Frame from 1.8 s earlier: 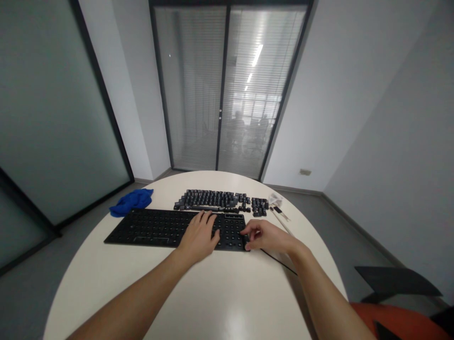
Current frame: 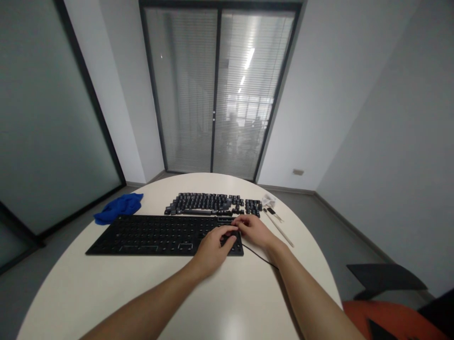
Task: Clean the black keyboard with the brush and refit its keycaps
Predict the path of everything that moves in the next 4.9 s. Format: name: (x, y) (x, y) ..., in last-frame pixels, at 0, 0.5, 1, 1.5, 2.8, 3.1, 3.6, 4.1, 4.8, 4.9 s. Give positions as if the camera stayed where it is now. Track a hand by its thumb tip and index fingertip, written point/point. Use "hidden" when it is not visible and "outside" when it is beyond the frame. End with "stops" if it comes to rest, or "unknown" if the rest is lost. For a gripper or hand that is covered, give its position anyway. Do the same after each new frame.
left hand: (234, 237)/(238, 229) (235, 243)/(240, 235) (237, 248)/(244, 240) (239, 251)/(245, 244) (240, 258)/(246, 246) (240, 257)/(246, 248) (240, 255)/(247, 245) (235, 246)/(239, 236) (231, 242)/(234, 233) (231, 241)/(234, 233)
right hand: (236, 224)/(231, 227) (235, 222)/(232, 225) (235, 221)/(232, 225) (235, 222)/(232, 226) (234, 221)/(232, 226) (235, 220)/(232, 226) (246, 209)/(243, 209) (262, 215)/(257, 210) (261, 217)/(260, 217) (261, 217)/(260, 217)

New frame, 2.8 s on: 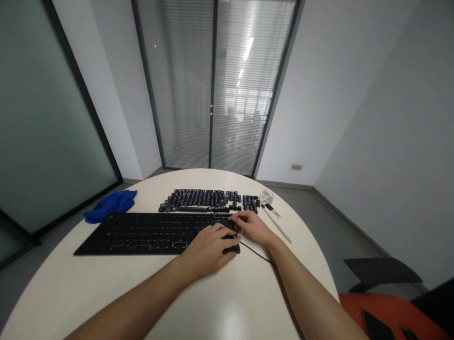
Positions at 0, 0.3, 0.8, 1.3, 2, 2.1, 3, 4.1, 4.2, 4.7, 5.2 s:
long black keycap: hidden hidden hidden hidden (256, 211) (256, 211) (223, 225) (229, 233) (229, 233) (231, 235) (232, 236)
left hand: (236, 257)/(242, 244) (236, 256)/(242, 247) (236, 253)/(243, 243) (231, 245)/(235, 234) (227, 240)/(230, 231) (226, 240)/(230, 231) (219, 233)/(225, 223) (226, 243)/(230, 238) (227, 243)/(230, 238) (229, 246)/(230, 243) (228, 247)/(234, 247)
right hand: (231, 218)/(229, 224) (231, 218)/(229, 223) (243, 206)/(240, 206) (259, 212)/(255, 207) (258, 213)/(257, 213) (259, 214)/(258, 214) (226, 227)/(226, 224) (226, 223)/(225, 230) stops

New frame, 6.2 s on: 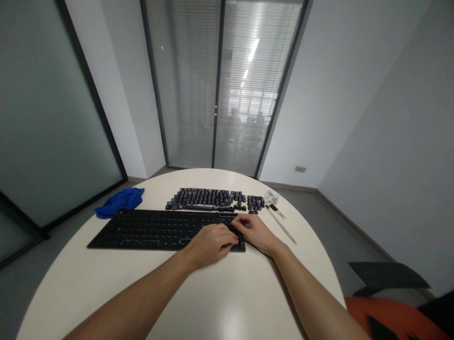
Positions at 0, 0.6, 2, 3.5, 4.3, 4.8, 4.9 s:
left hand: (233, 244)/(239, 246) (233, 246)/(239, 247) (233, 246)/(238, 249) (234, 238)/(233, 226) stops
right hand: (232, 222)/(232, 229) (233, 222)/(232, 229) (239, 242)/(231, 212) (237, 246)/(230, 213) (238, 248)/(229, 215) (238, 232)/(231, 217) (244, 219)/(239, 212)

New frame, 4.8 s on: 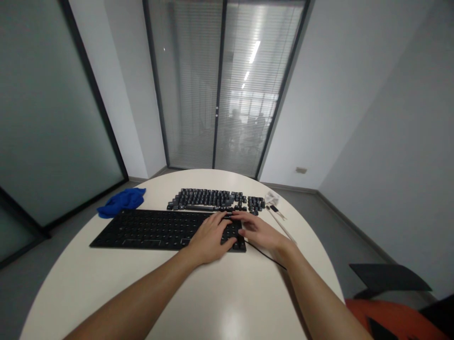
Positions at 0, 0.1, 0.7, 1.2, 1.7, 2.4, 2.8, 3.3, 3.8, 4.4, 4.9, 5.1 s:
wide black keycap: (254, 214) (254, 214) (254, 215) (246, 210) (214, 234) (216, 238) (221, 238) (223, 239) (225, 242) stops
left hand: (234, 239)/(233, 223) (234, 238)/(233, 223) (231, 233)/(231, 222) (217, 236)/(220, 219) (212, 238)/(219, 228) (216, 239)/(221, 234) (220, 240)/(224, 237) (222, 243)/(225, 241) (223, 246)/(225, 243) (222, 248)/(224, 246) stops
right hand: (239, 232)/(232, 217) (245, 220)/(240, 213) (255, 216)/(252, 213) (244, 211)/(243, 208) (216, 236)/(215, 232) (223, 238)/(221, 234) (226, 236)/(225, 238) (228, 237)/(225, 240) (231, 241)/(227, 242) (230, 241)/(223, 226) (228, 241)/(231, 213) (228, 241)/(232, 212)

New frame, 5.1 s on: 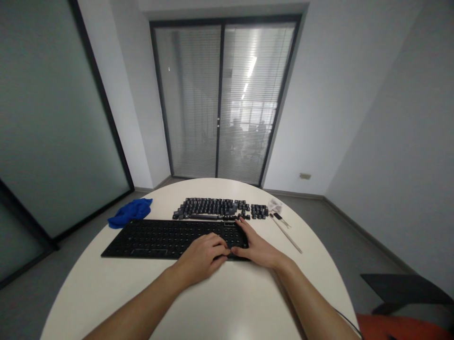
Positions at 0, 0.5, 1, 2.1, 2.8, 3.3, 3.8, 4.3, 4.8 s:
black keyboard: (177, 239) (177, 239) (177, 239) (206, 247) (206, 242) stops
wide black keycap: (232, 252) (231, 252) (230, 252) (261, 257) (261, 257) (261, 257) (261, 257) hidden hidden
small black keycap: hidden hidden hidden (248, 217) (248, 215) (248, 214) (248, 214) (246, 232) (247, 252)
left hand: (227, 258)/(231, 256) (226, 261)/(232, 256) (224, 262)/(230, 259) (219, 270)/(231, 255) (220, 268)/(231, 253) (218, 264)/(229, 250) stops
right hand: (233, 250)/(236, 220) (233, 250)/(236, 221) (233, 253)/(235, 222) (268, 246)/(259, 228) (247, 226)/(247, 216) (250, 216)/(248, 209) (251, 217)/(247, 210) (247, 235)/(243, 228) (251, 256)/(246, 254)

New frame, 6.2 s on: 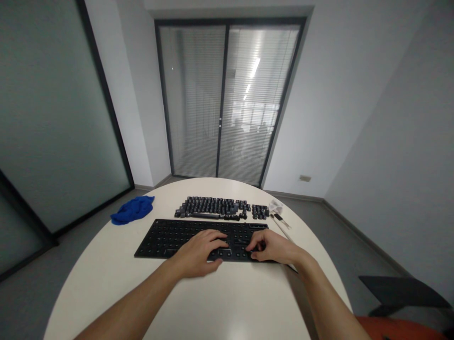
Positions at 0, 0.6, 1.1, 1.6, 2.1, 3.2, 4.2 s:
small black keycap: (245, 216) (245, 216) (245, 216) (245, 216) (245, 216) (244, 216) (241, 243)
right hand: (254, 257)/(247, 253) (250, 255)/(246, 252) (251, 254)/(246, 227) (251, 255)/(249, 224) (251, 256)/(247, 226) (246, 218)/(246, 212) (244, 246)/(241, 242)

